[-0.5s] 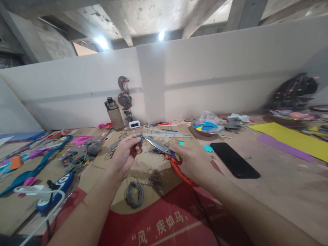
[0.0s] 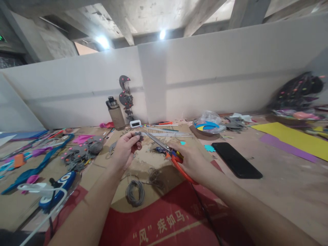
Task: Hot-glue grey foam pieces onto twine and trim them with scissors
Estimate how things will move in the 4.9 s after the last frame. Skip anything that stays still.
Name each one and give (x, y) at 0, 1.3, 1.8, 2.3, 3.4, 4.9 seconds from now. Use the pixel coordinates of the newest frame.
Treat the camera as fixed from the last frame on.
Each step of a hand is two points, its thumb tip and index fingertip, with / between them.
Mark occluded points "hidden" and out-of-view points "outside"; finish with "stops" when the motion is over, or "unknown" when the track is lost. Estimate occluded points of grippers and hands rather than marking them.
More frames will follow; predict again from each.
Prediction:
left hand: (141, 136)/(140, 135) (136, 132)/(140, 140) (137, 133)/(141, 140) (138, 134)/(141, 142) (137, 134)/(142, 141) (145, 140)/(140, 131)

